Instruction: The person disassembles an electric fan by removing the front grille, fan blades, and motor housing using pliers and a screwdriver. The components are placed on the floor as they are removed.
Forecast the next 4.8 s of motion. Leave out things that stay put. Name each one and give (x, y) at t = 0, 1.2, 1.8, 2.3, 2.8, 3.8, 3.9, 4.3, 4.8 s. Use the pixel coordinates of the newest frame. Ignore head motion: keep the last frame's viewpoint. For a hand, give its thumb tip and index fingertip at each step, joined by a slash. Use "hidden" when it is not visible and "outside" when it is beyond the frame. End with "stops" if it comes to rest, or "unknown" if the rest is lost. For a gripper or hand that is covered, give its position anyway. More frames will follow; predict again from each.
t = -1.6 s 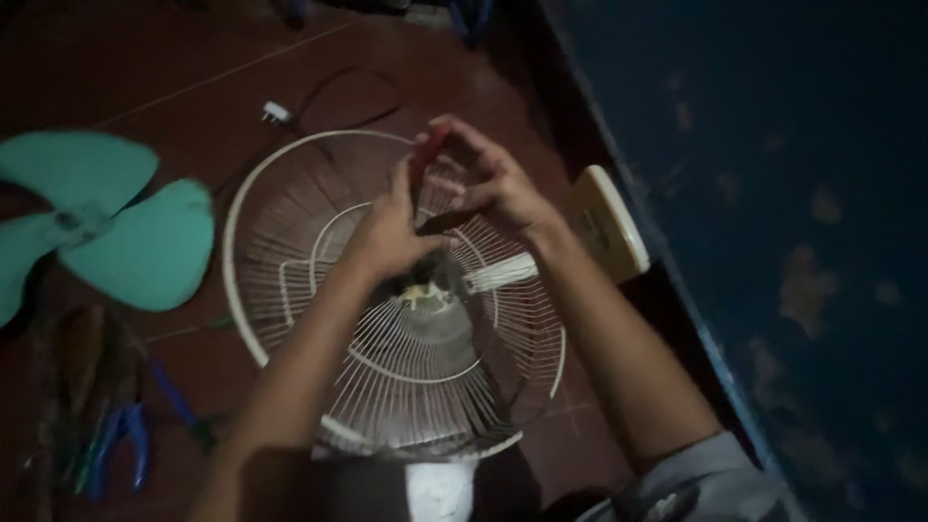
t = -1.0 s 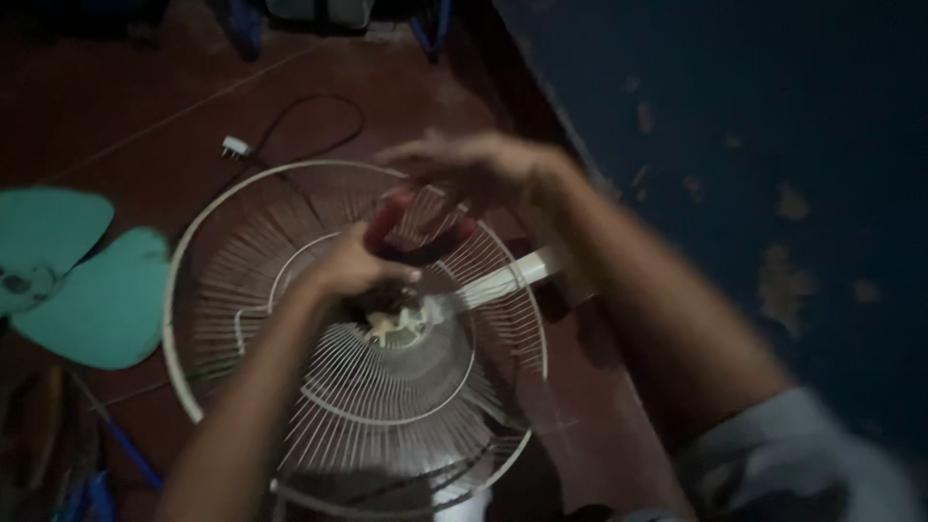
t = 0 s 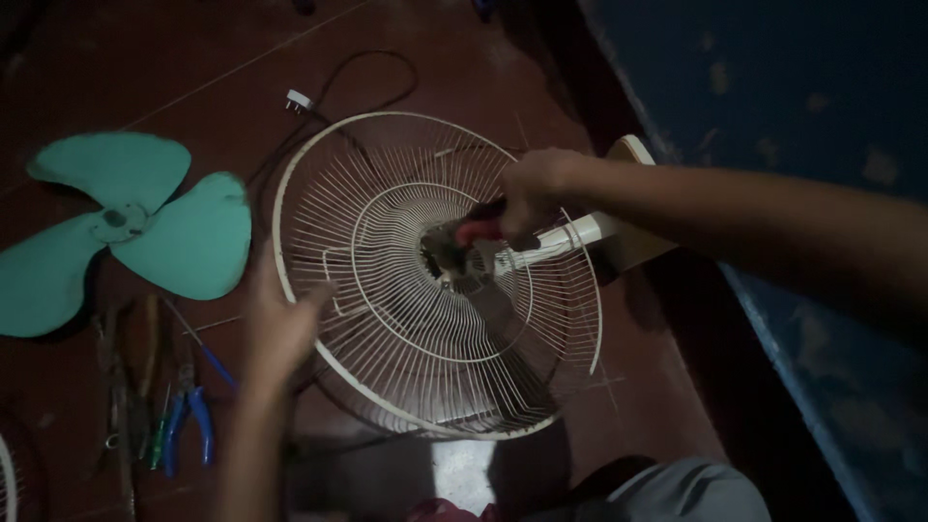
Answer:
red-handled pliers: (476, 236) (454, 224) (470, 224) (465, 229) (499, 200) (242, 284) stops
left hand: (324, 270)/(261, 217) (316, 283)/(276, 223) (314, 284)/(273, 223) (311, 283)/(271, 220) (305, 252)/(246, 211) (214, 250)/(240, 256) stops
right hand: (525, 246)/(536, 240) (508, 200)/(439, 205) (475, 225)/(522, 234) (547, 238)/(515, 228) (525, 225)/(512, 218) (436, 244)/(434, 211) (444, 242)/(433, 207) (440, 226)/(431, 215) (429, 228)/(429, 197)

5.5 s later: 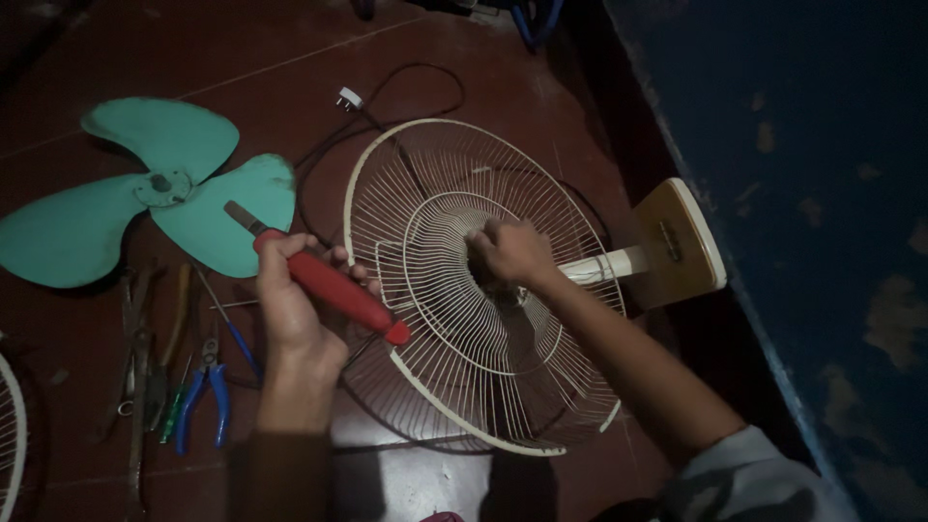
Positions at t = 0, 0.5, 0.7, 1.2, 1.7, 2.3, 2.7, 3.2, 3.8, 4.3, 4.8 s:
red-handled pliers: (313, 271) (314, 270) (313, 269) (311, 270) (313, 270) (317, 270) (317, 268) (320, 268) (318, 267) (299, 289) (245, 451)
left hand: (295, 238)/(313, 244) (296, 236)/(312, 242) (296, 237)/(313, 242) (293, 234)/(314, 242) (293, 235)/(314, 242) (297, 234)/(316, 240) (297, 234)/(316, 239) (299, 233)/(316, 239) (297, 231)/(316, 239) (305, 243)/(312, 242) (267, 402)/(259, 397)
right hand: (470, 235)/(486, 239) (465, 240)/(478, 233) (472, 234)/(484, 243) (472, 245)/(478, 238) (478, 233)/(489, 245) (480, 242)/(482, 240) (478, 236)/(489, 245) (472, 246)/(480, 241) (506, 226)/(494, 227) (580, 371)/(565, 369) (587, 406)/(587, 433)

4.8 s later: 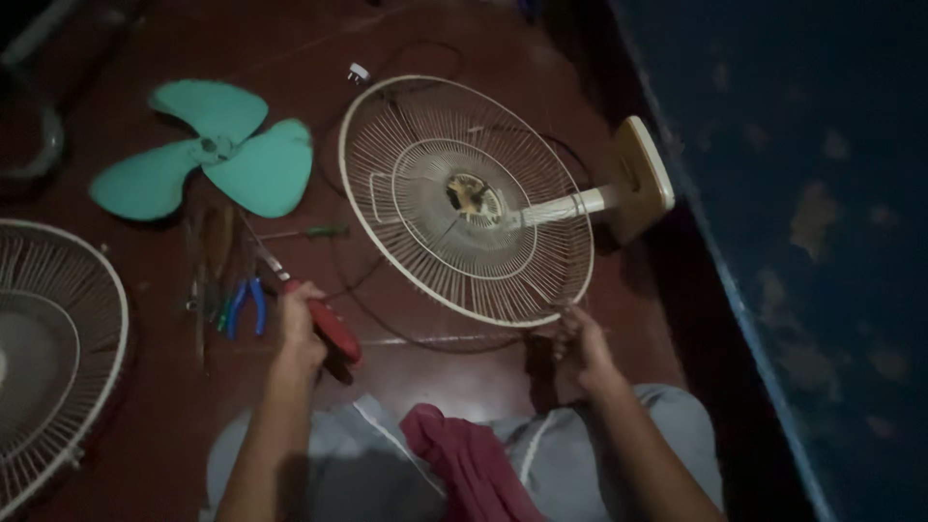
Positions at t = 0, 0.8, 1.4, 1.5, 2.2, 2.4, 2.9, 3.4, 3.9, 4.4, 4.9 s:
red-handled pliers: (304, 302) (365, 280) (332, 288) (303, 277) (202, 464) (192, 463) (184, 508) stops
white wire rear fan grille with open center: (467, 202) (472, 195) (494, 198) (497, 197) (505, 194) stops
left hand: (317, 290)/(311, 290) (340, 211)/(365, 219) (343, 249)/(338, 263) (313, 251)/(304, 255) (216, 478)/(174, 467) (179, 483)/(161, 468) outside (83, 504)/(64, 504) (26, 519)/(46, 505) (66, 521)/(62, 511) (82, 520)/(78, 507)
right hand: (572, 304)/(571, 324) (553, 303)/(551, 305) (586, 284)/(575, 302) (597, 291)/(585, 307) (276, 424)/(256, 413) (166, 492)/(154, 498) outside/(129, 508) outside outside outside outside

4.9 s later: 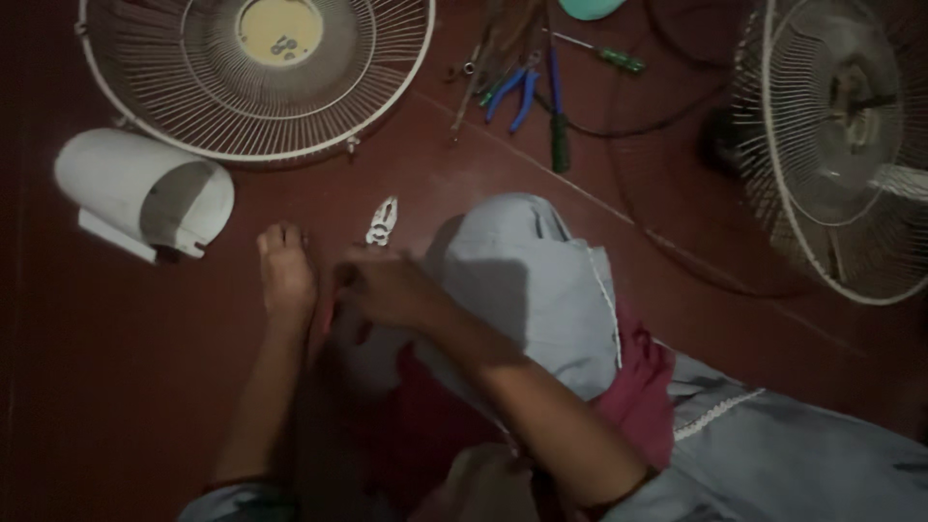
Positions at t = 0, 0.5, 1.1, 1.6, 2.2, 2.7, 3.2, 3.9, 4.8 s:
white wire rear fan grille with open center: (841, 123) (841, 123) (801, 118) (904, 50) outside outside outside outside outside
left hand: (298, 245)/(298, 235) (383, 166)/(367, 138) (692, 99)/(669, 30) (685, 71)/outside (378, 57)/outside outside outside (306, 273)/(280, 253) (294, 277)/(281, 267)
right hand: (345, 292)/(340, 278) (613, 188)/(620, 169) (819, 281)/(819, 265) (845, 269)/(895, 241) (737, 194)/(794, 143) (381, 222)/(375, 214) (357, 220)/(355, 224) (360, 226)/(359, 236) (322, 245)/(321, 242)

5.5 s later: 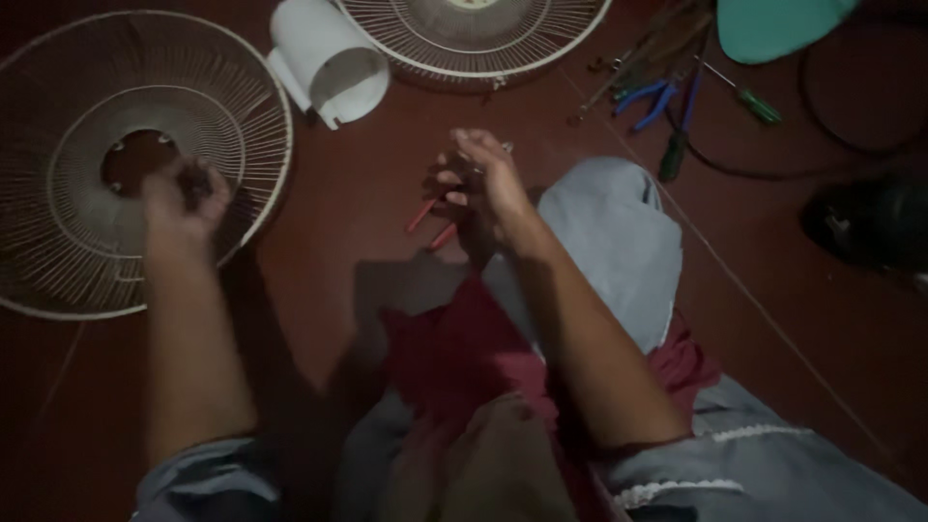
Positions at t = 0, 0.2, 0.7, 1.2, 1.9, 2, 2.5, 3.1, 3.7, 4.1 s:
small metal nuts: (196, 181) (163, 206) hidden hidden hidden hidden hidden hidden hidden hidden
left hand: (182, 165)/(193, 161) (153, 186)/(168, 185) (192, 236)/(189, 242) (171, 230)/(175, 236) (161, 271)/(154, 264) (151, 270)/(148, 265) (154, 197)/(141, 196) (503, 54)/(506, 33) (838, 222)/(863, 184) (841, 225)/(867, 184)
right hand: (465, 136)/(459, 137) (465, 142)/(457, 136) (468, 149)/(464, 150) (460, 148)/(461, 154) (457, 149)/(456, 154) (457, 151)/(454, 154) (470, 161)/(467, 158) (753, 116)/(741, 109) (851, 321)/(856, 319) outside

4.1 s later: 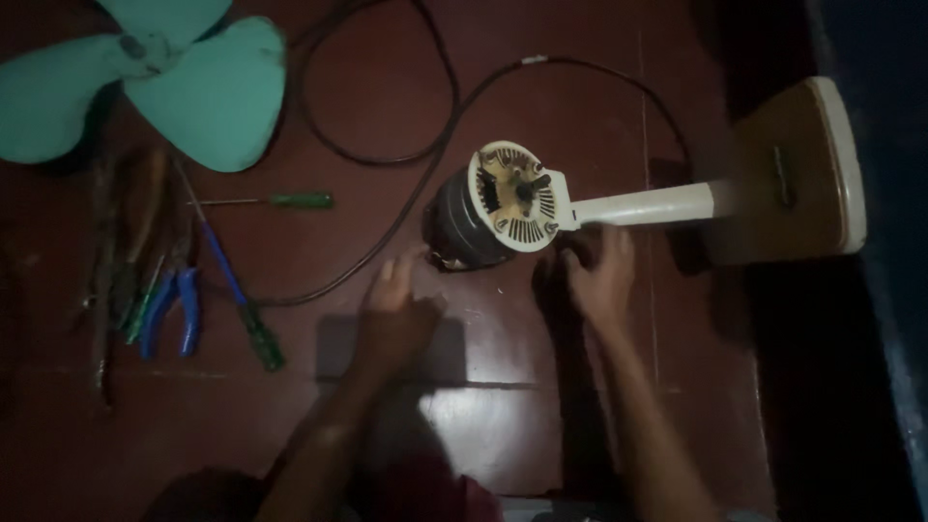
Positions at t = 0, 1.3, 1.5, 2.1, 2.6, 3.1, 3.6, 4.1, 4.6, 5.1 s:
fan body with motor, neck and base: (645, 206) (649, 248) (641, 274) (649, 286) (630, 282) (630, 282) (630, 282) (630, 282) (649, 295) (650, 290)
left hand: (440, 302)/(424, 246) (483, 278)/(436, 218) (474, 254)/(451, 215) (462, 237)/(460, 209) (451, 257)/(448, 212) (458, 250)/(449, 209) (466, 243)/(450, 207) (457, 258)/(449, 209) (464, 267)/(436, 227) (495, 299)/(482, 301)
right hand: (568, 258)/(593, 231) (559, 261)/(573, 233) (547, 276)/(562, 249) (564, 267)/(562, 251) (512, 232)/(523, 245) (509, 244)/(518, 247) (499, 250)/(505, 221) (574, 223)/(568, 206) (553, 292)/(570, 272) (568, 284)/(569, 266)

